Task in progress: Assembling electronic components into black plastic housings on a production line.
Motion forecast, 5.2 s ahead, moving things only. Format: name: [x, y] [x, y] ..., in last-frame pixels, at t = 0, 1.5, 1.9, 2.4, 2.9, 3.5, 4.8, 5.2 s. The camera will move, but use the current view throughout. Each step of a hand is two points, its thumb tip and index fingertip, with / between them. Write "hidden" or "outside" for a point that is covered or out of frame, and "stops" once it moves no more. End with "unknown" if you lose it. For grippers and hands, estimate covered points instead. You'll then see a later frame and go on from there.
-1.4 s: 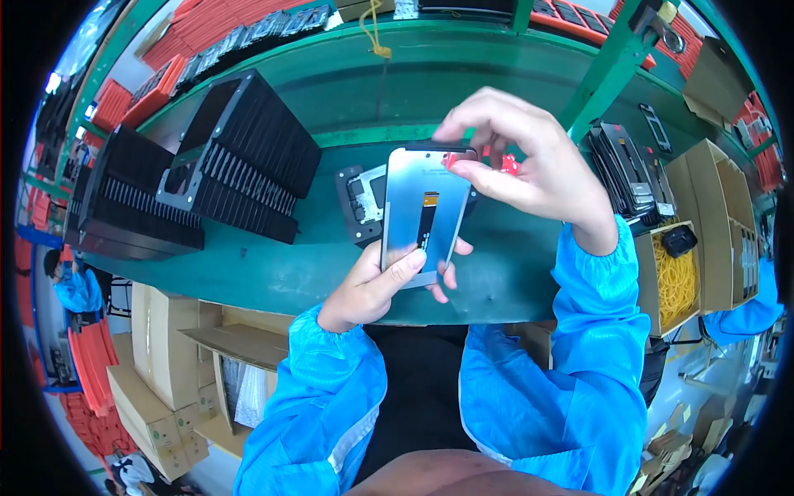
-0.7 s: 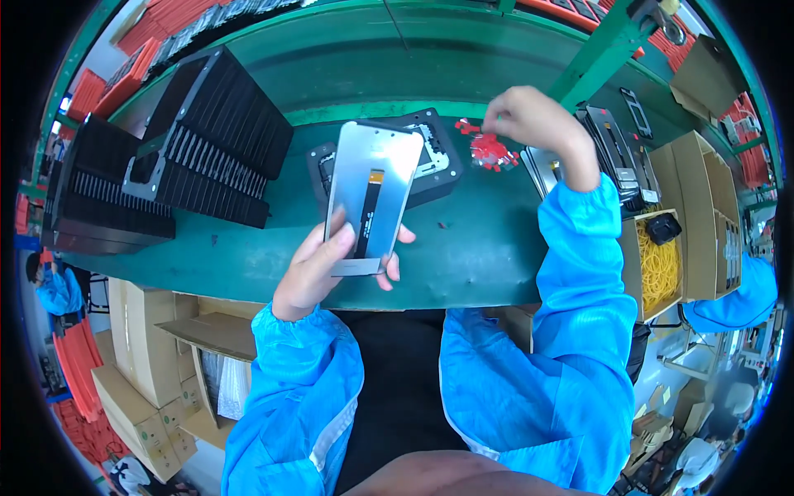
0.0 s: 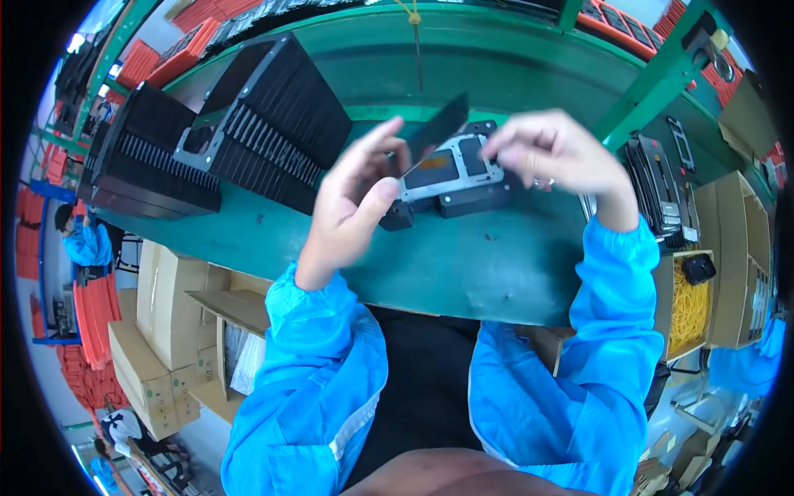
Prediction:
phone display panel: [428, 134] [449, 157] [440, 161] [415, 171] [415, 171] [395, 144] hidden [194, 127]
black plastic fixture: [444, 176] [444, 176] [444, 176] [433, 169] [436, 171] [393, 150] [190, 131] [190, 131]
yellow cord with pick tool: [413, 17] [413, 17] [413, 17] [484, 116] [497, 133] [502, 35] hidden outside
left hand: [398, 183]/[396, 125] [434, 184]/[415, 120] [392, 192]/[386, 147] [400, 204]/[402, 153] [402, 225]/[407, 161] [385, 205]/[388, 140] [250, 68]/[227, 183] [402, 48]/[353, 95]
right hand: [501, 164]/[480, 160] [482, 160]/[500, 161] [497, 133]/[500, 90] [432, 168]/[470, 204] [427, 252]/[446, 256] [449, 168]/[473, 200] [547, 11]/[603, 106] [443, 47]/[505, 116]

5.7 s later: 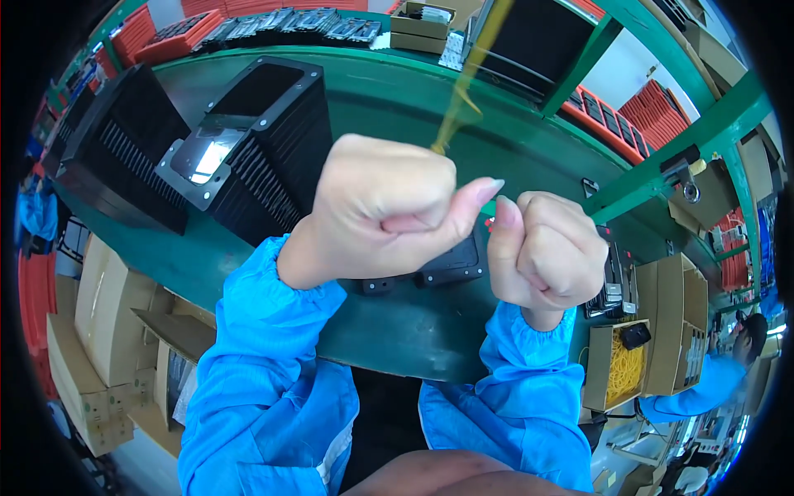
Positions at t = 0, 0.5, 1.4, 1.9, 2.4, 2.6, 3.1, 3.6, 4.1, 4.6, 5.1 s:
left hand: [467, 181]/[385, 218] [479, 210]/[485, 198] [474, 231]/[517, 191] [480, 217]/[510, 176] [487, 216]/[511, 177] [486, 210]/[508, 173] [487, 209]/[513, 171] [488, 199]/[523, 166] [477, 190]/[507, 164] [474, 213]/[505, 194] [474, 207]/[502, 196]
right hand: [491, 199]/[530, 256] [492, 201]/[548, 248] [512, 203]/[493, 244] [504, 193]/[507, 236] unknown

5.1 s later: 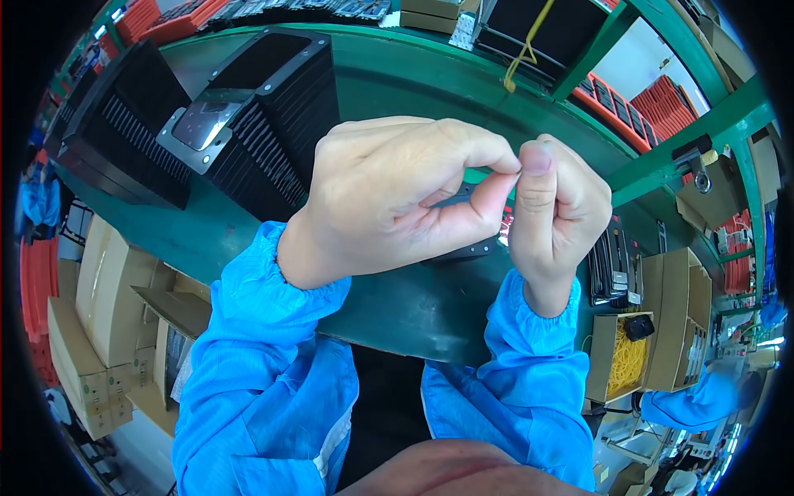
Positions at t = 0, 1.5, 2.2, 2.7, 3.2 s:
right hand: [513, 140]/[523, 188] [508, 136]/[518, 183] [509, 136]/[513, 180] stops

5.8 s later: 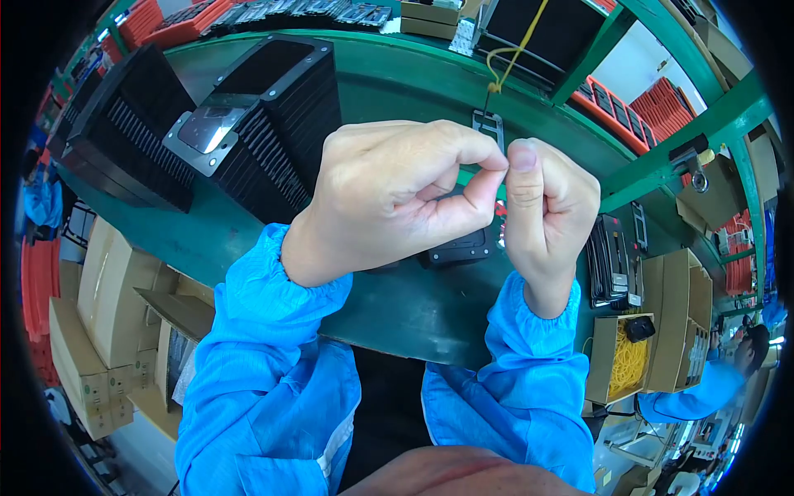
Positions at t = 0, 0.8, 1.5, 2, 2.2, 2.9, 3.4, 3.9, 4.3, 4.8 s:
left hand: [477, 171]/[492, 159] [484, 186]/[497, 149] [496, 193]/[525, 163] [498, 215]/[546, 196] [499, 231]/[548, 204] [492, 239]/[551, 216] [488, 236]/[550, 216] [483, 237]/[543, 220] [484, 240]/[540, 226] [386, 250]/[371, 190]
right hand: [501, 142]/[513, 190] [539, 132]/[493, 208] [553, 145]/[501, 204] [561, 162]/[515, 222] [559, 174]/[513, 228] [566, 177]/[535, 235] [569, 178]/[535, 236] [569, 181]/[533, 240] [560, 177]/[529, 233] [456, 96]/[456, 98]

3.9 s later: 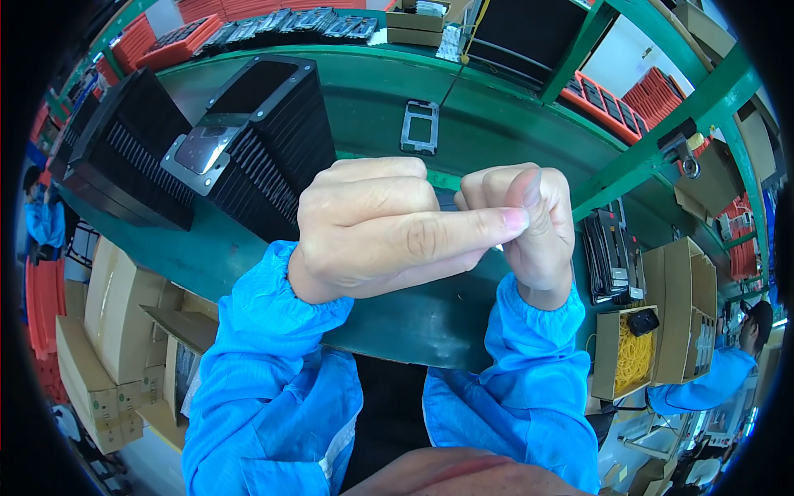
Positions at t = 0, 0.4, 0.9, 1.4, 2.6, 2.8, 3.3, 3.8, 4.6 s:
silver phone midframe: [421, 126] [421, 126] [421, 126] [409, 120] [427, 229] stops
phone display panel: hidden hidden [556, 255] [556, 255] [553, 271] [546, 273] [474, 331] [480, 357] [482, 331]
film with red pull tab: hidden hidden [552, 233] [552, 233] [558, 248] [553, 251] [481, 283] hidden hidden
left hand: [465, 239]/[517, 218] [466, 242]/[514, 224] [381, 258]/[363, 201] [396, 284]/[373, 191] [360, 283]/[350, 249] [378, 320]/[386, 299] [446, 357]/[446, 291] [433, 359]/[453, 312] [483, 363]/[478, 286]
right hand: [538, 176]/[516, 238] [531, 174]/[511, 232] [444, 102]/[444, 105] [447, 118]/[450, 115] [545, 288]/[560, 271] [537, 290]/[552, 271] [457, 343]/[467, 312] [473, 331]/[465, 321] [516, 277]/[499, 280]

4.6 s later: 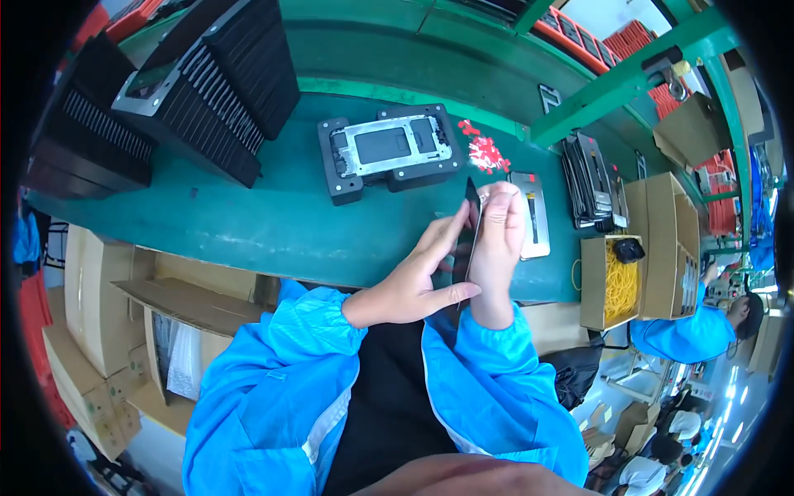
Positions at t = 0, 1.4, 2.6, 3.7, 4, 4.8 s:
yellow cord with pick tool: outside outside outside outside outside [456, 135]
phone display panel: [468, 242] [373, 132] [422, 127] [395, 142] [389, 143] [386, 143]
left hand: [469, 285]/[456, 200] [361, 162]/[346, 104] [400, 153]/[392, 86] [364, 169]/[359, 108] [344, 176]/[335, 126] [354, 195]/[356, 131]
right hand: [498, 186]/[480, 191] [493, 109]/[478, 97] [473, 112]/[447, 101] [441, 147]/[441, 113] [443, 143]/[436, 112] [377, 226]/[393, 221]

